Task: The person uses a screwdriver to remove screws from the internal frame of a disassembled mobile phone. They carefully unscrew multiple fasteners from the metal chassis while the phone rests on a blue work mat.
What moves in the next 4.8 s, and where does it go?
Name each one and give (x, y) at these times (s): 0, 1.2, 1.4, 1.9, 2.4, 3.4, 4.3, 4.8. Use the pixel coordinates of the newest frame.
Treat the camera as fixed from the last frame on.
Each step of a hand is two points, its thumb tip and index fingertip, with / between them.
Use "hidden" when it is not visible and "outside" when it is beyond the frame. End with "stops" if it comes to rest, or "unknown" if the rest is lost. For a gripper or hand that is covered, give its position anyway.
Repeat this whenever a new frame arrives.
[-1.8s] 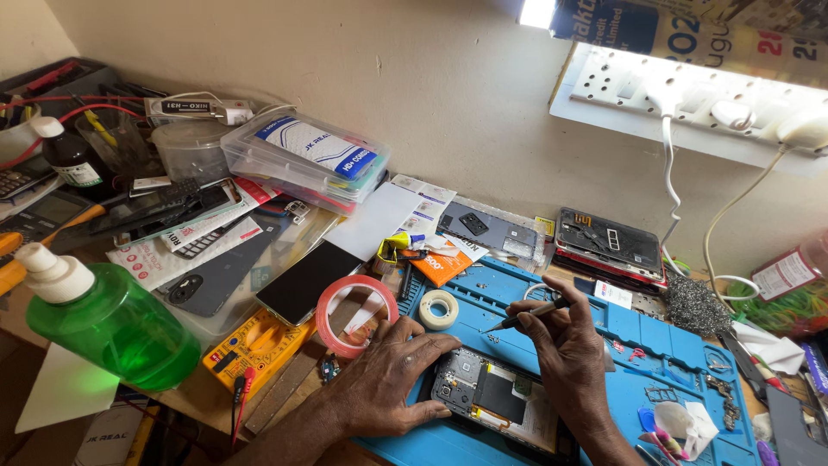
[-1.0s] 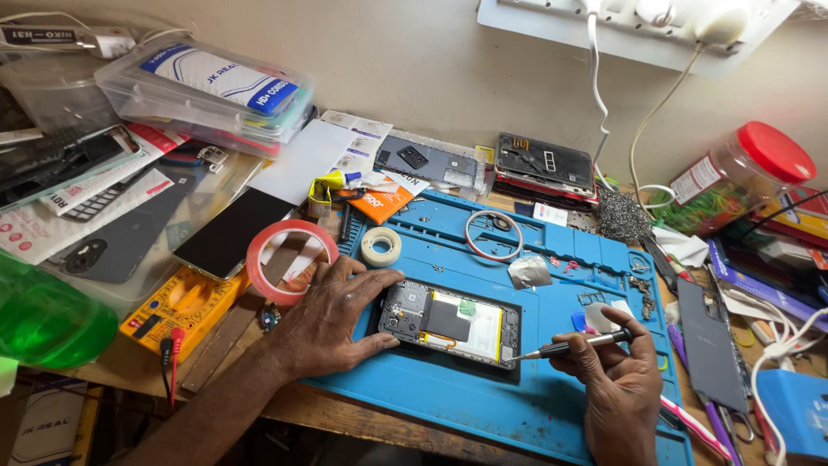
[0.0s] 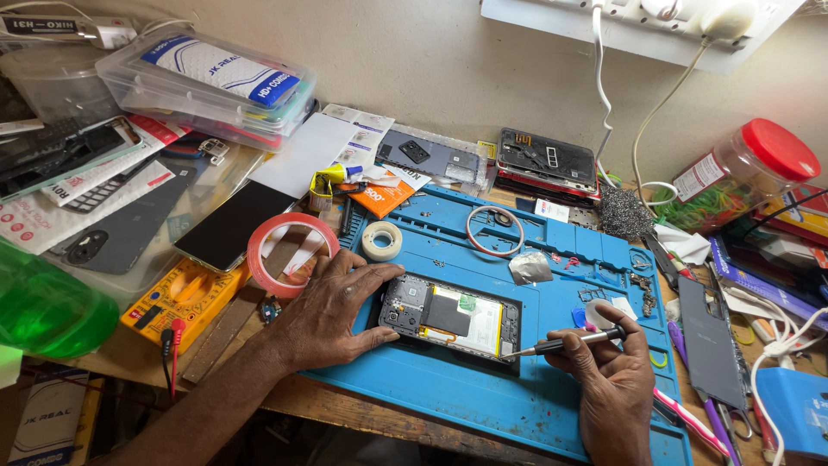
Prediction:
black and silver precision screwdriver: (564, 343) (552, 341) (549, 342) (549, 339) (535, 347) (494, 246) (495, 252) (588, 330)
left hand: (394, 343)/(401, 264) (395, 342)/(402, 267) (394, 342)/(400, 269) (392, 335)/(400, 263) (391, 342)/(398, 268) (389, 350)/(393, 279) (387, 348)/(391, 278) (389, 342)/(395, 271)
right hand: (570, 338)/(597, 311) (522, 353)/(540, 301) (524, 357)/(543, 303) (526, 354)/(534, 303) (523, 357)/(533, 301) (495, 244)/(516, 204) (496, 252)/(518, 214) (585, 331)/(634, 285)

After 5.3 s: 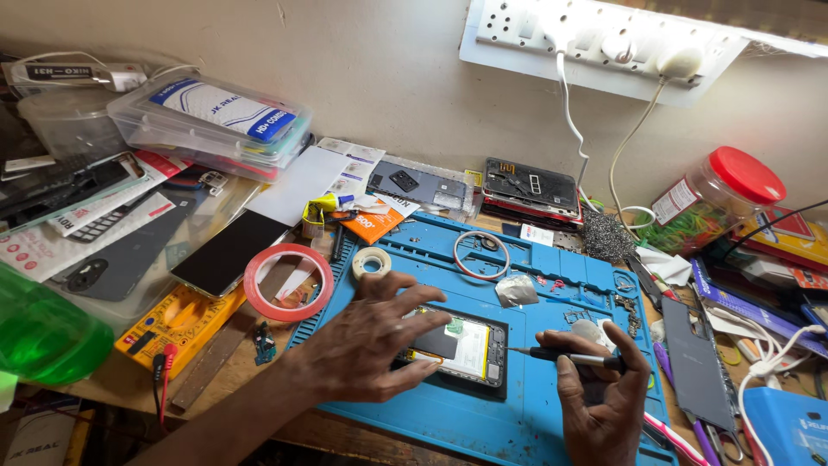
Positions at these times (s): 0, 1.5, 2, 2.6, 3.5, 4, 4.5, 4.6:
black and silver precision screwdriver: (567, 357) (560, 346) (541, 330) (518, 311) (511, 312) (497, 265) (469, 264) (469, 263)
left hand: (431, 373)/(442, 322) (459, 346)/(480, 298) (373, 367)/(402, 274) (372, 359)/(387, 284) (369, 356)/(384, 287) (364, 363)/(380, 289) stops
right hand: (564, 360)/(606, 324) (555, 349)/(594, 315) (533, 337)/(555, 289) (506, 321)/(518, 265) (503, 320)/(511, 268) (500, 260)/(522, 219) (471, 264)/(488, 227) (471, 264)/(488, 226)

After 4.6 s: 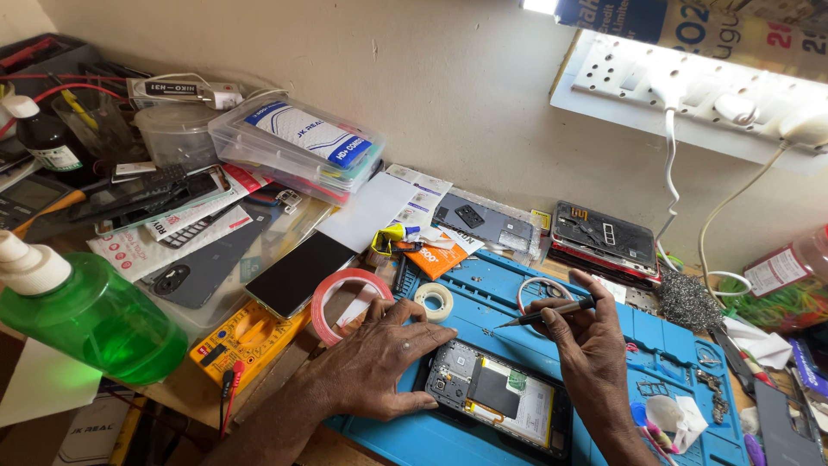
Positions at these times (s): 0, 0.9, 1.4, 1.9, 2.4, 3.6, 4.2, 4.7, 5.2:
black and silver precision screwdriver: (546, 313) (566, 315) (638, 374) (647, 394) (643, 393) (610, 371) (599, 367) (660, 361) (547, 325)
left hand: (427, 410)/(449, 333) (441, 409)/(458, 332) (501, 372)/(509, 352) (498, 320)/(490, 300) (498, 322)/(490, 301) (441, 410)/(468, 329) (440, 415)/(468, 331) (437, 419)/(464, 335) (453, 401)/(461, 316)
right hand: (549, 315)/(571, 276) (569, 315)/(597, 275) (647, 371)/(683, 335) (656, 393)/(690, 359) (653, 393)/(689, 360) (589, 367)/(613, 316) (589, 373)/(594, 316) (639, 354)/(676, 305) (547, 327)/(570, 282)

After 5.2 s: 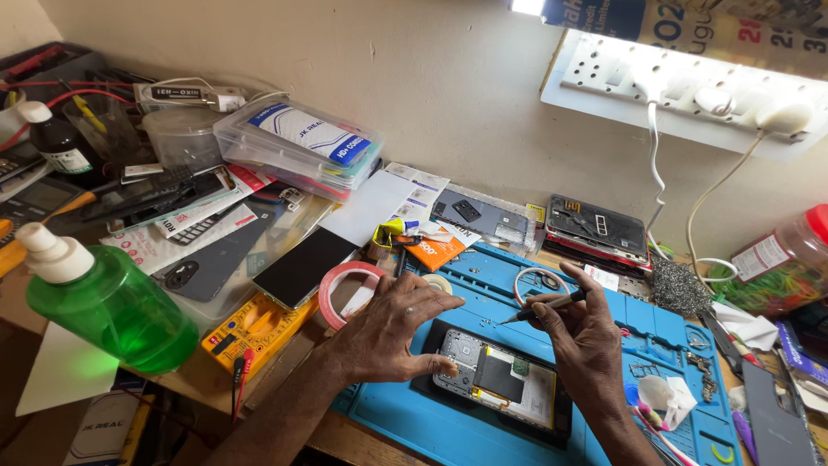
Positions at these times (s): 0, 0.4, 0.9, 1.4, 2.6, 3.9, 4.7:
black and silver precision screwdriver: (541, 309) (554, 315) (537, 366) (534, 368) (538, 374) (504, 361) (498, 362)
left hand: (454, 381)/(460, 303) (436, 395)/(459, 313) (434, 400)/(457, 323) (436, 400)/(459, 327) (444, 398)/(456, 321) stops
right hand: (541, 311)/(562, 269) (554, 319)/(578, 276) (539, 365)/(565, 323) (535, 368)/(560, 325) (535, 375)/(563, 331) (487, 378)/(490, 319) (484, 381)/(486, 320)

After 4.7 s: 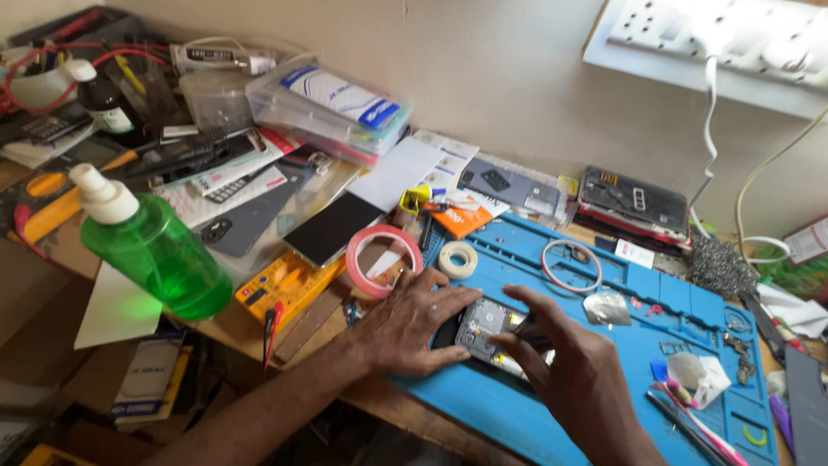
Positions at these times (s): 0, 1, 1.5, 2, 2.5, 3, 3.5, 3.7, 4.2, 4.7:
black and silver precision screwdriver: (517, 333) (568, 281) (552, 285) (559, 294) (559, 293) (550, 284) (529, 276) (545, 284) (529, 320) (529, 324)
left hand: (464, 364)/(477, 295) (462, 363)/(470, 292) (460, 359)/(470, 290) (463, 337)/(473, 298) (493, 312)/(489, 306) (478, 277)/(480, 286) (470, 275)/(484, 272) (457, 282)/(470, 269) (433, 340)/(442, 320) (436, 340)/(443, 322)
right hand: (502, 351)/(507, 291) (563, 285)/(599, 242) (551, 288)/(581, 243) (560, 291)/(594, 250) (564, 287)/(599, 254) (545, 285)/(583, 241) (526, 277)/(558, 231) (539, 289)/(576, 243) (526, 323)/(554, 283) (526, 329)/(555, 288)

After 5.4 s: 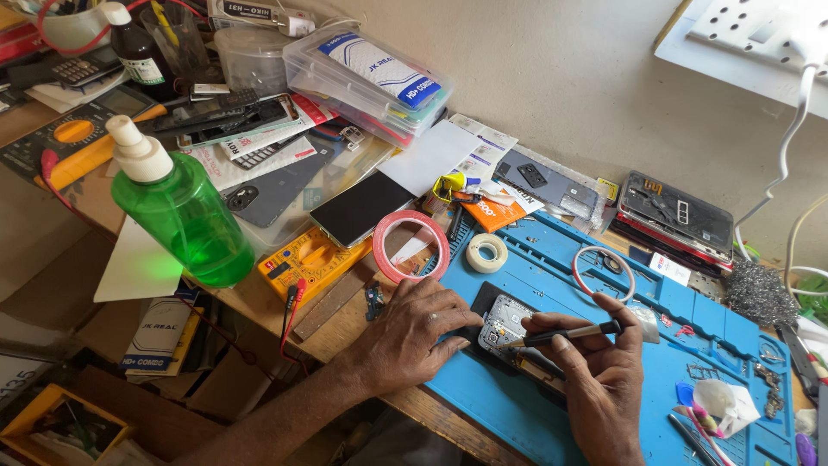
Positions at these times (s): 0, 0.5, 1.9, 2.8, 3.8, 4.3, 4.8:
black and silver precision screwdriver: (561, 335) (567, 337) (516, 332) (521, 328) (579, 273) (568, 275) (548, 313)
left hand: (465, 347)/(479, 324) (465, 349)/(481, 322) (483, 355)/(502, 300) (473, 358)/(500, 304) (477, 364)/(494, 287) stops
right hand: (560, 339)/(593, 298) (564, 338)/(598, 298) (513, 344)/(518, 288) (507, 348)/(510, 292) (577, 274)/(612, 233) (570, 276)/(603, 237) (551, 309)/(575, 278)

